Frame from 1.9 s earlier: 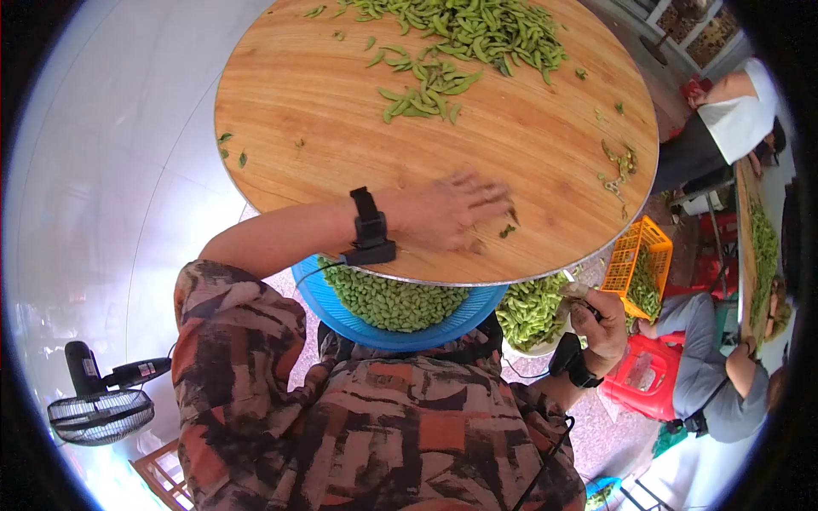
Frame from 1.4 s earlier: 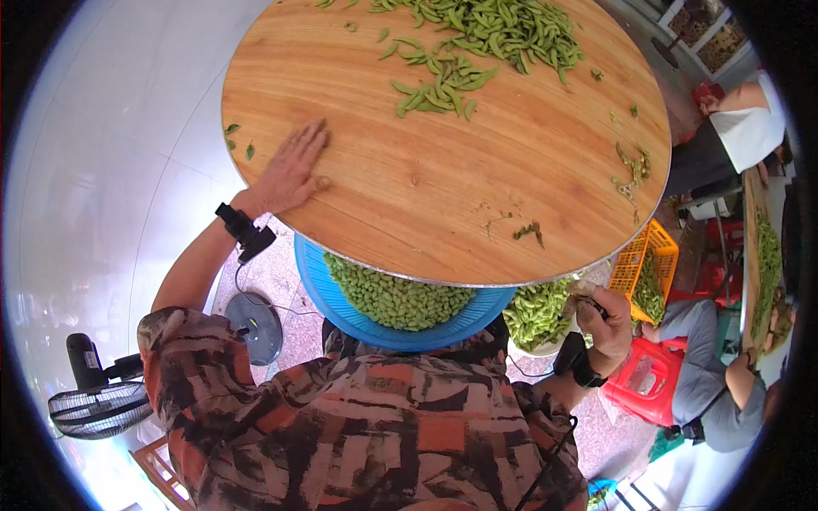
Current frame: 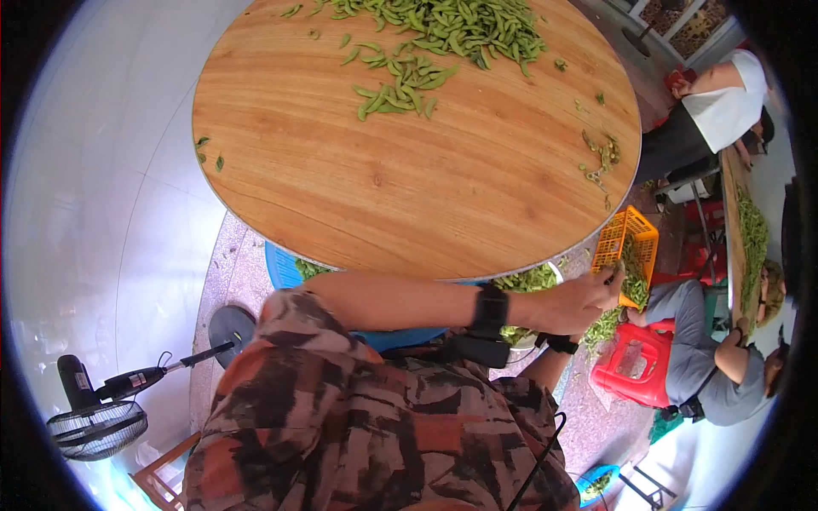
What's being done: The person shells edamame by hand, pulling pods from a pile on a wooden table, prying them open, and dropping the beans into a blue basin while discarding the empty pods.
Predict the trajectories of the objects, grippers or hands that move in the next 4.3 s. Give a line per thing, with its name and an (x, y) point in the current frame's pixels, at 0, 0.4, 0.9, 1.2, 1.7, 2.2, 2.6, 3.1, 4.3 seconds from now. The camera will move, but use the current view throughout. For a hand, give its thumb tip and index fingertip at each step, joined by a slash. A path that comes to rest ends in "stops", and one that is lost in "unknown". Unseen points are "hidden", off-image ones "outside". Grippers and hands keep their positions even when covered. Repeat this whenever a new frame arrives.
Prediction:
small dark-handled blade: hidden hidden (596, 252) (529, 238) (515, 231) stops
heap of green edamame pods: (445, 28) (445, 28) (445, 28) (445, 28) (440, 27) (441, 40) (446, 55) (411, 94) (390, 96)
left hand: (614, 308)/(625, 283) (536, 325)/(563, 281) (544, 300)/(556, 283) (319, 53)/(312, 44) (436, 31)/(428, 12) (473, 21)/(475, 9) (477, 44)/(480, 25) (482, 33)/(493, 16) (499, 80)/(494, 72)
right hand: (606, 272)/(615, 262) (627, 256)/(633, 244) (599, 236)/(602, 221) (516, 220)/(512, 207) (505, 217)/(501, 204) stops

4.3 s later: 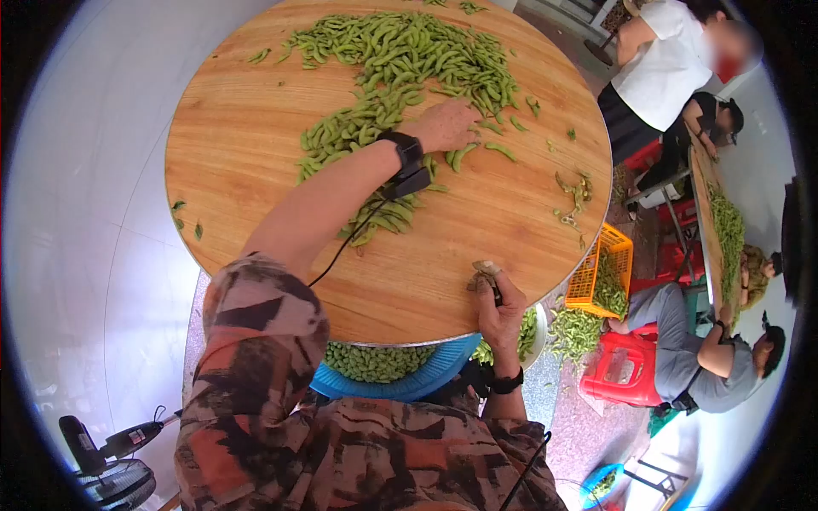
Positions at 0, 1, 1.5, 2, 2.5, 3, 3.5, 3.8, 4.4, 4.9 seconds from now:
small dark-handled blade: (495, 291) (510, 303) (518, 309) (488, 293) (442, 301) (442, 308) (445, 321) (444, 318) (441, 312) (439, 307)
heap of green edamame pods: (364, 153) (362, 186) stops
green edamame pod: hidden hidden (443, 231) (442, 248) (429, 284) (422, 307) (414, 309) (408, 285) (412, 284) (406, 286)
left hand: (473, 135)/(468, 125) (463, 264)/(472, 256) (423, 255)/(425, 240) (427, 265)/(436, 250) (403, 294)/(403, 291) (410, 308)/(414, 305) (407, 309)/(393, 300) (408, 289)/(419, 281) (402, 286)/(421, 282) (400, 290)/(417, 286)
right hand: (482, 281)/(480, 267) (524, 314)/(524, 295) (504, 296)/(501, 277) (472, 282)/(460, 270) (439, 298)/(427, 301) (436, 313)/(424, 311) (432, 318)/(428, 315) (417, 308)/(415, 289) (424, 303)/(426, 282) (419, 299)/(413, 301)

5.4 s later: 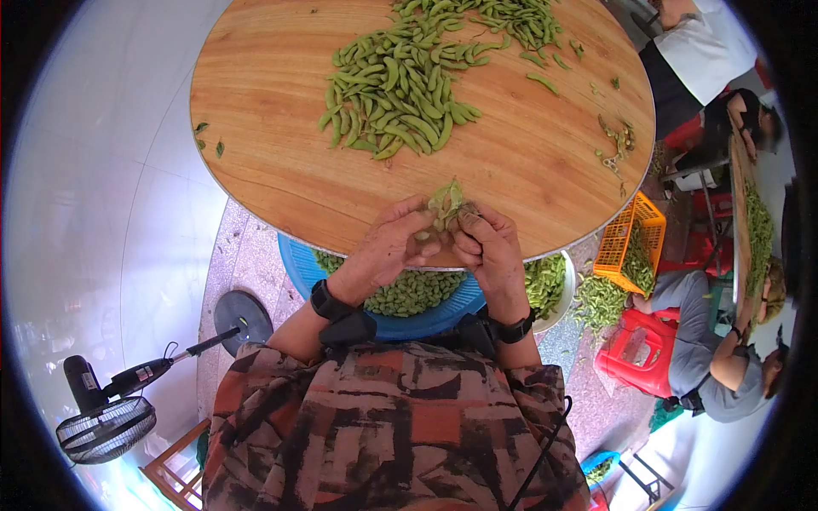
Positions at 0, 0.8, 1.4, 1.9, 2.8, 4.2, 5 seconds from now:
small dark-handled blade: (469, 215) (602, 283) (539, 223) (477, 203) (467, 222) (475, 227) (596, 284)
green edamame pod: (445, 204) (574, 274) hidden hidden hidden hidden hidden
green edamame pod: hidden hidden (429, 138) (455, 187) (443, 200) (443, 202) (574, 266)
left hand: (429, 214)/(444, 205) (414, 228)/(425, 220) (432, 144)/(432, 129) (440, 195)/(436, 194) (437, 199)/(448, 199) (430, 202)/(448, 204) (390, 317)/(406, 313)
right hand: (466, 213)/(457, 210) (589, 279)/(580, 263) (520, 211)/(511, 192) (465, 199)/(454, 197) (456, 212)/(452, 195) (458, 219)/(452, 201) (585, 284)/(578, 272)

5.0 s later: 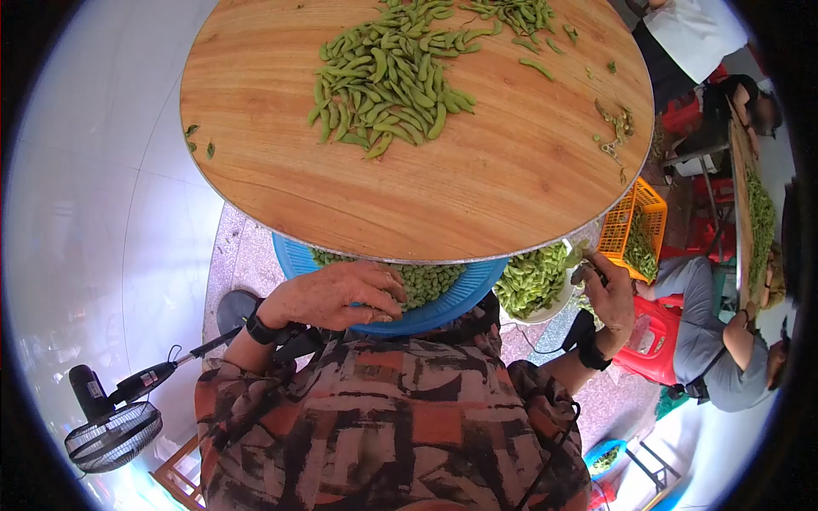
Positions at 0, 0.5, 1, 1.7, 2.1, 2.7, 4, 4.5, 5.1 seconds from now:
small dark-handled blade: (598, 273) (588, 274) (597, 263) (489, 209) (491, 208) (480, 224) hidden (591, 269) (565, 222)
green edamame pod: hidden hidden (440, 119) (467, 191) (465, 192) (455, 202) (447, 199) (562, 263) hidden
left hand: (386, 313)/(402, 309) (439, 144)/(438, 138) (432, 136)/(429, 118) (448, 206)/(441, 202) (448, 210)/(440, 207) (453, 204)/(444, 196) (429, 199)/(445, 195) (437, 271)/(439, 271) (471, 143)/(464, 130)
right hand: (586, 274)/(579, 262) (584, 275)/(577, 261) (592, 258)/(586, 246) (476, 206)/(460, 205) (477, 208)/(460, 201) (462, 218)/(457, 213) (465, 200)/(460, 212) (575, 269)/(562, 248) (547, 211)/(538, 194)

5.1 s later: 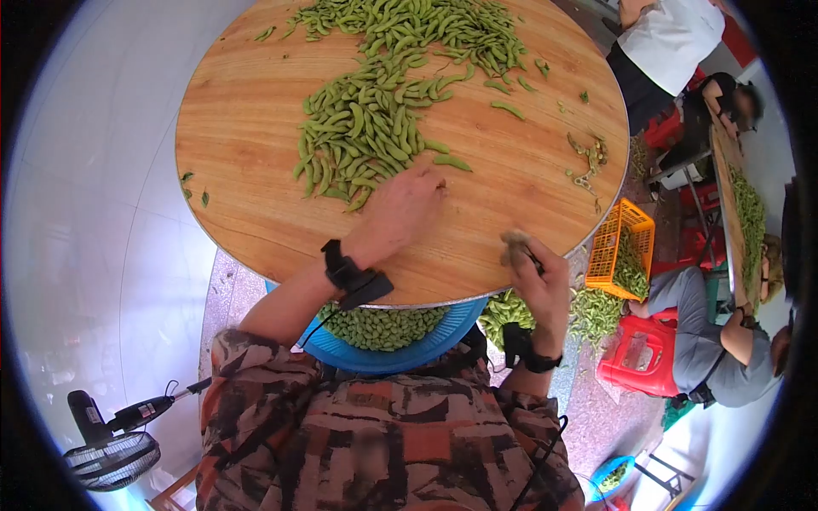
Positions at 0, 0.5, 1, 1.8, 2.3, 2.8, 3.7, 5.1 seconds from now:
small dark-handled blade: (534, 261) (458, 240) (465, 253) (542, 297) (561, 271) (458, 232) (448, 261) (437, 265)
green edamame pod: (438, 183) (434, 231) (431, 246) (516, 287) hidden hidden hidden hidden
green edamame pod: (452, 162) (452, 162) (452, 162) (452, 162) (457, 166) (445, 219) (417, 246) (416, 245)
left hand: (442, 193)/(436, 181) (423, 231)/(417, 228) (423, 234)/(428, 245) (393, 311)/(418, 304) (443, 174)/(452, 161) (431, 227)/(428, 228) (408, 233)/(407, 222) (406, 237)/(422, 238)
right hand: (516, 252)/(508, 237) (449, 239)/(436, 237) (442, 253)/(432, 247) (529, 294)/(518, 280) (547, 261)/(540, 243) (459, 229)/(442, 216) (432, 252)/(424, 255) (430, 252)/(428, 241)

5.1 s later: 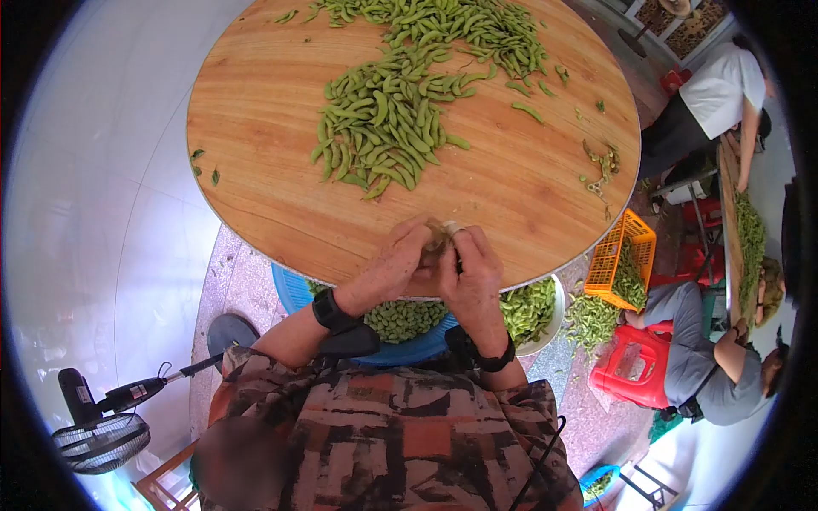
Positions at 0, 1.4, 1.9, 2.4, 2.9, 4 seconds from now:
small dark-handled blade: (456, 258) (551, 235) (533, 231) (481, 242) (450, 227) hidden
green edamame pod: hidden (473, 216) (474, 258) (455, 220) (423, 228) (413, 220)
left hand: (425, 229)/(441, 230) (484, 166)/(489, 157) (456, 257)/(462, 244) (437, 230)/(438, 235) (409, 222)/(414, 231) (428, 247)/(423, 227)
right hand: (449, 245)/(449, 234) (536, 221)/(525, 211) (518, 218)/(508, 209) (464, 236)/(451, 235) (442, 228)/(430, 229) (422, 245)/(423, 221)

